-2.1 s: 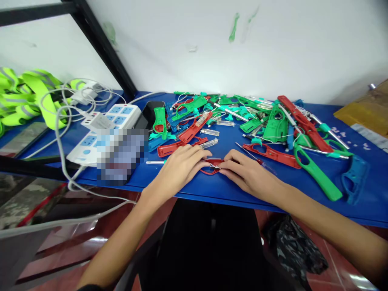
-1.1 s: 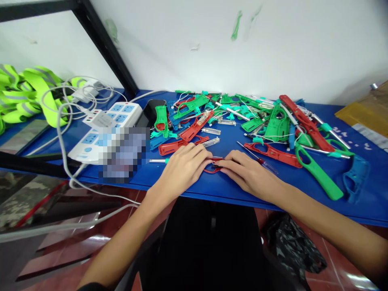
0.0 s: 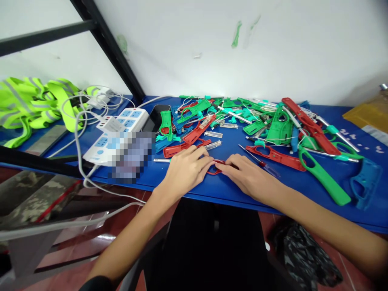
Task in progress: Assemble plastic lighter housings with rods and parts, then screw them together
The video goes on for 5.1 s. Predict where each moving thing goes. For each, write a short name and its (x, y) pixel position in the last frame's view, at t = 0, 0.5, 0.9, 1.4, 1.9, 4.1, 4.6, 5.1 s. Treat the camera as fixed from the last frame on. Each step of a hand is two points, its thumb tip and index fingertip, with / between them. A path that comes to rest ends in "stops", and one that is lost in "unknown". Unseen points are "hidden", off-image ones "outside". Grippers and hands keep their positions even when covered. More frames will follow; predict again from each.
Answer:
left hand: (214, 161)/(212, 160) (205, 165)/(211, 158) (208, 161)/(211, 161) stops
right hand: (226, 173)/(214, 167) (224, 173)/(215, 168) (224, 172)/(215, 169) (224, 173)/(214, 168) (223, 173)/(213, 166) (268, 148)/(251, 134) (270, 140)/(258, 140) (271, 129)/(267, 129)

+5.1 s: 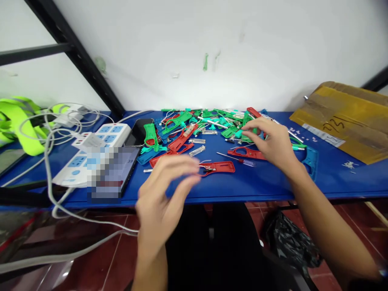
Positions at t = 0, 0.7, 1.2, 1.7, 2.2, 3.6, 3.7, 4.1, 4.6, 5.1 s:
red lighter housing half with metal rod: (209, 168) (204, 169) (206, 170) (206, 170) (204, 169) (203, 176) stops
small teal trigger piece: (239, 133) (196, 166) (203, 173) (205, 176) (204, 174) (199, 172) (201, 167) (199, 172) stops
left hand: (203, 168)/(207, 156) (200, 167)/(201, 158) (202, 169)/(203, 171) (204, 171)/(204, 172) (204, 170)/(204, 172) (194, 164)/(198, 167) (194, 165)/(198, 165) (194, 173)/(195, 173) stops
right hand: (241, 132)/(239, 132) (212, 169)/(211, 165) (213, 171)/(212, 174) (212, 171)/(213, 172) (215, 174)/(212, 174) (211, 169)/(209, 171) (211, 168)/(210, 171) stops

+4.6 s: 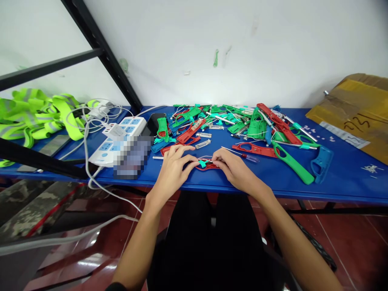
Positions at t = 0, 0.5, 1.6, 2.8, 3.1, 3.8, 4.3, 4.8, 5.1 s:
right hand: (214, 160)/(213, 164) (214, 160)/(213, 165) (212, 166)/(212, 165) (212, 164)/(212, 165) (211, 166)/(211, 166) (211, 167)/(213, 168) (210, 170)/(219, 169) (210, 169)/(221, 170) (209, 168)/(215, 170)

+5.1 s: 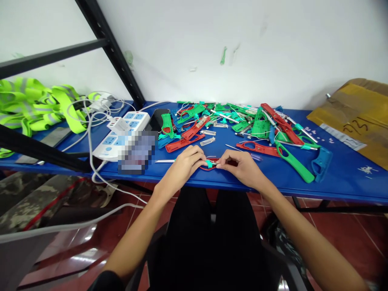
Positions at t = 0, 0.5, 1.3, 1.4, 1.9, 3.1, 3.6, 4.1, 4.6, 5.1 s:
left hand: (208, 162)/(207, 164) (207, 159)/(206, 161) (207, 159)/(205, 160) (207, 159)/(205, 160) (206, 158)/(205, 159) (204, 163)/(211, 164) (204, 161)/(209, 161) (205, 167)/(212, 163) (206, 172)/(206, 155) (205, 170)/(206, 158)
right hand: (216, 165)/(221, 167) (218, 161)/(215, 160) (218, 163)/(216, 167) (218, 162)/(216, 167) (220, 162)/(213, 165) (217, 171)/(210, 162) (218, 169)/(208, 161) (218, 169)/(208, 162) (221, 169)/(209, 165) (219, 170)/(210, 161)

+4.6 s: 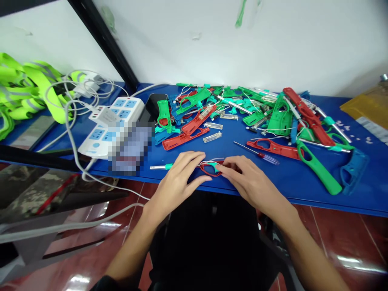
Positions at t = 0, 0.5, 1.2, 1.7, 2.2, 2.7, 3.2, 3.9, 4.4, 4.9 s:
red lighter housing half with metal rod: (212, 169) (210, 167) (211, 166) (213, 167) (216, 168) (224, 173) stops
clear plastic fuel tank: (212, 137) (212, 137) (212, 137) (212, 137) (212, 137) (222, 155) (238, 182) (208, 162) (209, 159) (210, 159)
left hand: (209, 178)/(210, 158) (208, 175)/(209, 161) (208, 175)/(207, 164) (209, 175)/(209, 166) (210, 175)/(210, 163) (212, 175)/(207, 150) (230, 190)/(237, 176) (212, 168)/(214, 159) stops
right hand: (227, 175)/(213, 169) (224, 176)/(213, 164) (225, 174)/(211, 164) (228, 170)/(219, 158) (246, 149)/(237, 142) (215, 139)/(204, 133) (238, 214)/(229, 208) (286, 144)/(279, 138) unknown

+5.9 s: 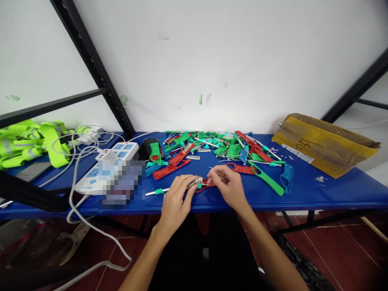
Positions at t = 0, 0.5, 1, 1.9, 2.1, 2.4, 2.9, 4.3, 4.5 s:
clear plastic fuel tank: (195, 182) (197, 182) (199, 184) (200, 185) (200, 184) (200, 183) (190, 178) (203, 185) (203, 185)
tiny white plastic part: (210, 169) (204, 181) (206, 183) (205, 184) (205, 182) (206, 183) (195, 207) (207, 186) (207, 186)
left hand: (195, 186)/(199, 179) (195, 187)/(202, 180) (194, 187)/(203, 178) (195, 187)/(204, 179) (195, 187)/(204, 179) (194, 187)/(203, 178) (187, 180)/(194, 174) (197, 189)/(205, 180) (196, 189)/(205, 179)
right hand: (214, 172)/(213, 174) (206, 180)/(205, 179) (208, 182)/(207, 183) (209, 183)/(206, 183) (207, 185)/(211, 178) (208, 183)/(208, 185) (195, 213)/(193, 201) (210, 183)/(209, 185) (210, 183)/(208, 186)

